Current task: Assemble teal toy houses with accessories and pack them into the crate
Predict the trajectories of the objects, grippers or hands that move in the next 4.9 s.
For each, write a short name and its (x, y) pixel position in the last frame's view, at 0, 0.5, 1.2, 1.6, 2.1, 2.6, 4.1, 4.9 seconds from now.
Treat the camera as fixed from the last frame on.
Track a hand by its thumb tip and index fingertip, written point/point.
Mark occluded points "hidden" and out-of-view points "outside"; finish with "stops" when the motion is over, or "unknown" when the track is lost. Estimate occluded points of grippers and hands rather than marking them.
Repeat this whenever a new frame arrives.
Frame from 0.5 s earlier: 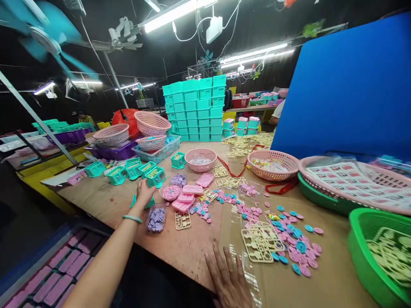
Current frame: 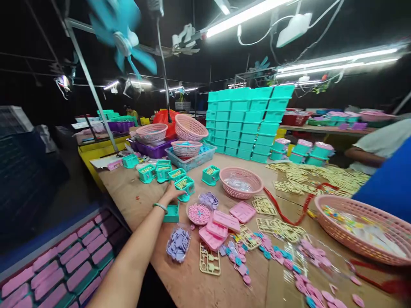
teal toy house: (184, 187) (140, 191) (140, 185) (140, 184) stops
teal toy house: (163, 173) (163, 173) (170, 178) (175, 181) (174, 180) (165, 175) hidden hidden
teal toy house: (177, 176) (177, 176) (177, 176) (191, 183) (192, 182) (183, 178) (182, 173) (182, 173)
teal toy house: (211, 175) (211, 175) (211, 175) (211, 175) (211, 175) (211, 175) (229, 243) (308, 288)
left hand: (186, 193)/(178, 182) (139, 195)/(132, 186) (136, 187)/(130, 178) (135, 188)/(128, 179) (173, 181)/(169, 171) (162, 178)/(157, 169) (225, 239)/(225, 228) (327, 269)/(309, 262)

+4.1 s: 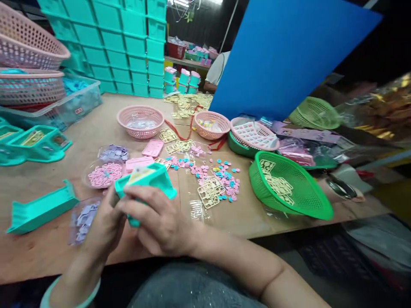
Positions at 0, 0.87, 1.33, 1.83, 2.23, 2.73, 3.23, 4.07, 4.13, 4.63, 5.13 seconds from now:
teal toy house: (146, 187) (198, 174) (195, 177) (171, 207) (164, 214) (162, 213) (164, 215) (167, 220) (165, 221) (163, 210) (180, 196)
small brown toy figure: hidden hidden hidden hidden (187, 181) (181, 182) (177, 199) (179, 205) (179, 205) (181, 208) (197, 196)
small clear bag of colorful accessories: hidden hidden hidden hidden (182, 190) (182, 190) (182, 190) (179, 190) (163, 217) (166, 206) (169, 196)
left hand: (135, 190)/(135, 178) (202, 159)/(196, 161) (196, 161)/(190, 162) (162, 191)/(162, 187) (150, 202)/(154, 200) (147, 202)/(152, 200) (155, 204)/(155, 197) (164, 233)/(158, 203) (160, 233)/(155, 204) (160, 211)/(152, 191) (180, 194)/(170, 176)
right hand: (142, 220)/(116, 205) (243, 139)/(238, 138) unknown

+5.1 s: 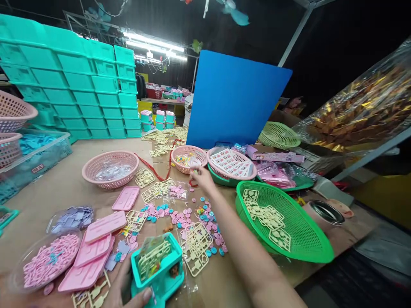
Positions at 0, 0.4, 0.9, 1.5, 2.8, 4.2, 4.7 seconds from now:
teal toy house: (157, 267) (145, 275) outside (131, 285) outside outside outside
small brown toy figure: (174, 271) (167, 273) (158, 276) (147, 280) outside (142, 296) (140, 296)
small clear bag of colorful accessories: (140, 276) (143, 261) outside hidden hidden hidden hidden
left hand: (148, 278)/(143, 239) (142, 281)/(139, 247) outside/(135, 285) (126, 300)/(119, 259) outside/(100, 296) outside/(111, 293) outside/(112, 294)
right hand: (193, 170)/(192, 166) (144, 244)/(141, 242) (142, 284)/(147, 289) (148, 221)/(142, 223) (171, 220)/(168, 220) (157, 273)/(159, 279) (159, 273)/(161, 282)

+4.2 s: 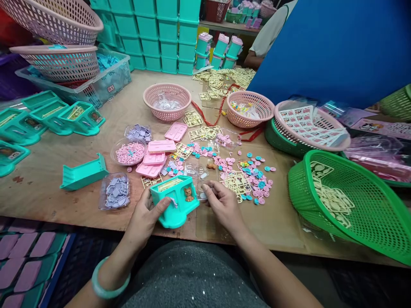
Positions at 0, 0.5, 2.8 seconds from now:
teal toy house: (175, 201) (175, 200) (8, 154)
left hand: (168, 196)/(165, 185) (171, 196)/(166, 186) (35, 153)/outside
right hand: (202, 186)/(200, 192) (203, 187)/(202, 193) (113, 224)/(101, 213)

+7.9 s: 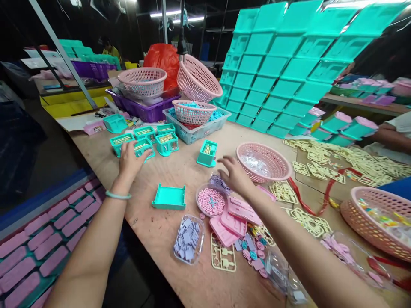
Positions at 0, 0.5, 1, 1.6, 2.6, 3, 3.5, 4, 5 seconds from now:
teal toy house: (207, 153) (175, 158) (169, 159) (164, 156) stops
teal open plastic panel: (170, 198) (170, 198) (166, 197) (198, 152) (231, 137) stops
round clear bowl of pink pieces: (211, 201) (211, 201) (211, 201) (211, 201) (213, 200) (194, 179) (267, 274) outside outside
pink toy lid: (243, 208) (243, 208) (243, 208) (243, 208) (243, 208) (243, 208) (243, 208) (243, 208) (250, 178)
small stack of pink toy lids: (234, 223) (234, 223) (234, 223) (234, 223) (234, 223) (234, 223) hidden hidden (237, 181)
left hand: (149, 153)/(141, 145) (172, 172)/(163, 151) (169, 165)/(160, 147) (174, 169)/(171, 164) (202, 189)/(198, 190) (185, 176)/(182, 175) (254, 255)/(249, 235) (258, 238)/(257, 217) (236, 182)/(235, 178)
right hand: (219, 167)/(217, 162) (173, 164)/(172, 161) (174, 211)/(173, 184) (200, 158)/(202, 158) (260, 209)/(253, 202) (235, 196)/(232, 188) (346, 253)/(333, 247) (297, 233)/(288, 221) (263, 185)/(258, 183)

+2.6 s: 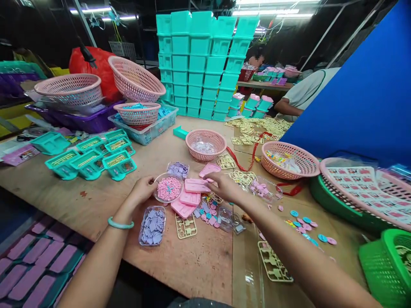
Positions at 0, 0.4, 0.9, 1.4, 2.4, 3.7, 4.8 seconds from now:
round clear bowl of pink pieces: (168, 187) (149, 176) (205, 223) (242, 269) stops
clear rectangular tub of purple pieces: (153, 226) (153, 226) (153, 226) (153, 226) (153, 226) (154, 225) (176, 175)
pink toy lid: (197, 185) (197, 185) (197, 185) (197, 185) (200, 160) (203, 163) (203, 163)
small stack of pink toy lids: (190, 198) (190, 198) hidden hidden (189, 166) (184, 159) (184, 159)
left hand: (159, 182)/(157, 185) (141, 176)/(138, 176) (193, 214)/(194, 203) (208, 203)/(206, 188) (186, 167)/(187, 164) (164, 220)/(161, 187) (230, 217)/(236, 207)
right hand: (206, 182)/(202, 178) (188, 178)/(185, 173) (257, 189)/(252, 189) (235, 189)/(230, 183) (209, 162)/(206, 163) (191, 192)/(185, 191) (279, 240)/(269, 230)

